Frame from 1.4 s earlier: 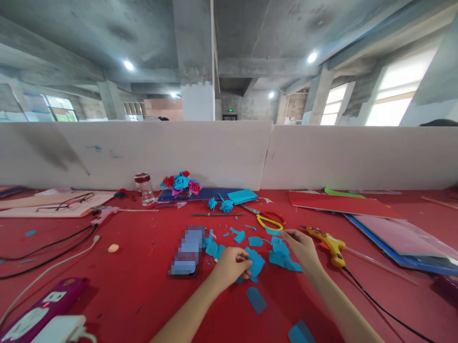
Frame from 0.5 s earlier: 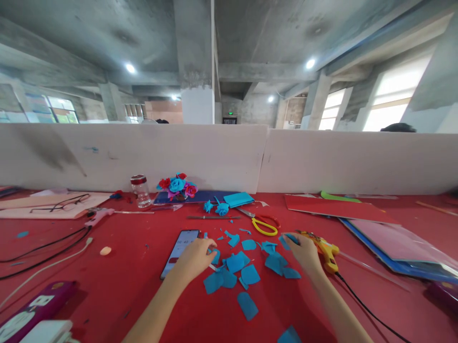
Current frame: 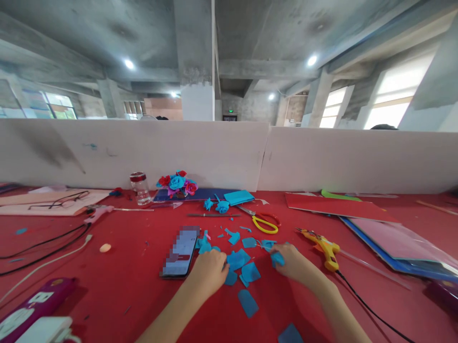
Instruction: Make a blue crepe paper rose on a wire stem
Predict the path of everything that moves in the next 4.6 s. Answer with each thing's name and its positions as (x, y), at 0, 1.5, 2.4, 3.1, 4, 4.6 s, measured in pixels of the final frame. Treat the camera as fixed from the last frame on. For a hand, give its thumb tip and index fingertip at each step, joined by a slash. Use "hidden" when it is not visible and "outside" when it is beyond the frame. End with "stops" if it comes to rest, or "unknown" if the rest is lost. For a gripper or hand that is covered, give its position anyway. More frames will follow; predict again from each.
thin wire stem: hidden (264, 242) (265, 241) hidden hidden (273, 239)
blue paper petal: (250, 272) (241, 280) stops
left hand: (226, 264)/(223, 268) (237, 265)/(232, 248) (208, 246)/(211, 247) (237, 257)/(238, 252) (248, 311)/(249, 301) (250, 283)/(250, 285)

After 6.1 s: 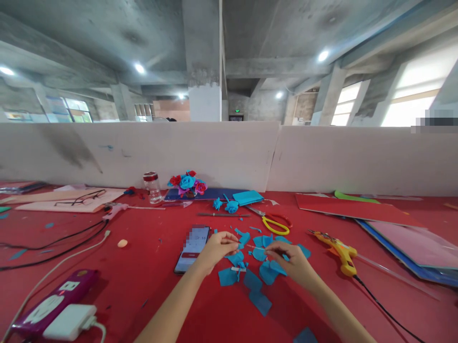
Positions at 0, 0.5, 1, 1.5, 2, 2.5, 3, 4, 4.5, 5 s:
thin wire stem: (256, 248) (255, 253) (282, 226) (277, 230) (271, 236) (267, 238) (257, 249) stops
left hand: (239, 245)/(236, 242) (242, 251)/(241, 247) (238, 251)/(239, 245) (236, 238)/(236, 238) (228, 228)/(229, 229) (237, 236)/(237, 236) (249, 249)/(248, 249) (247, 252)/(245, 251) (244, 249)/(242, 247) (243, 246)/(243, 246)
right hand: (270, 250)/(266, 253) (268, 254)/(262, 256) (289, 233)/(287, 233) (286, 234)/(283, 234) (277, 239)/(274, 239) (274, 244)/(270, 243) (268, 254)/(262, 255) stops

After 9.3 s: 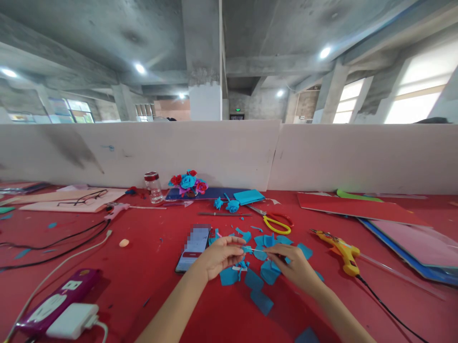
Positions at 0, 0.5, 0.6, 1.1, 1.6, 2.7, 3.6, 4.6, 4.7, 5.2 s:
left hand: (243, 251)/(243, 243) (244, 253)/(244, 243) (243, 253)/(244, 243) (250, 254)/(249, 245) (248, 247)/(252, 248) (243, 241)/(244, 249) (246, 248)/(248, 256) (246, 250)/(248, 255) stops
right hand: (269, 254)/(261, 253) (270, 254)/(261, 254) (270, 254)/(261, 253) (268, 253)/(263, 257) (268, 255)/(262, 257) (267, 255)/(262, 259) (266, 256)/(261, 260) (267, 256)/(261, 261) (267, 257)/(260, 261) (264, 259)/(251, 255)

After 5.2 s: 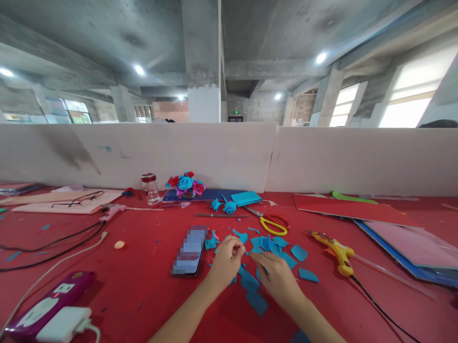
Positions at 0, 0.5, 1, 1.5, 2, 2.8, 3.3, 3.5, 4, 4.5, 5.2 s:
thin wire stem: (248, 252) (259, 247) (254, 251) (254, 254) (253, 258) (252, 258) (257, 261) (255, 260) (255, 258) (260, 252) (256, 255)
left hand: (242, 248)/(244, 253) (222, 227)/(224, 240) (252, 252)/(252, 250) (246, 251)/(250, 257) (241, 252)/(245, 256) (242, 255)/(243, 263) (254, 265)/(254, 260) (250, 259)/(252, 262) (246, 256)/(247, 261) (236, 244)/(235, 250) (247, 252)/(249, 258)
right hand: (260, 261)/(248, 257) (269, 252)/(260, 250) (263, 254)/(255, 254) (267, 259)/(253, 256) (266, 262)/(254, 260) (265, 262)/(253, 261) (265, 262)/(257, 264) (264, 261)/(256, 263) (267, 259)/(257, 261) (273, 255)/(263, 256) (268, 259)/(257, 258)

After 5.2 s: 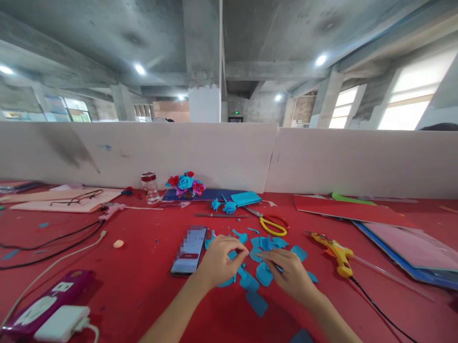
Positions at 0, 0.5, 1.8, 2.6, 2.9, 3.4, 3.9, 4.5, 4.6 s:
left hand: (247, 252)/(249, 259) (241, 254)/(242, 261) (247, 251)/(246, 259) (249, 247)/(251, 242) (241, 244)/(243, 253) (258, 252)/(261, 247) (239, 236)/(240, 246) (246, 246)/(247, 255) (239, 240)/(239, 248)

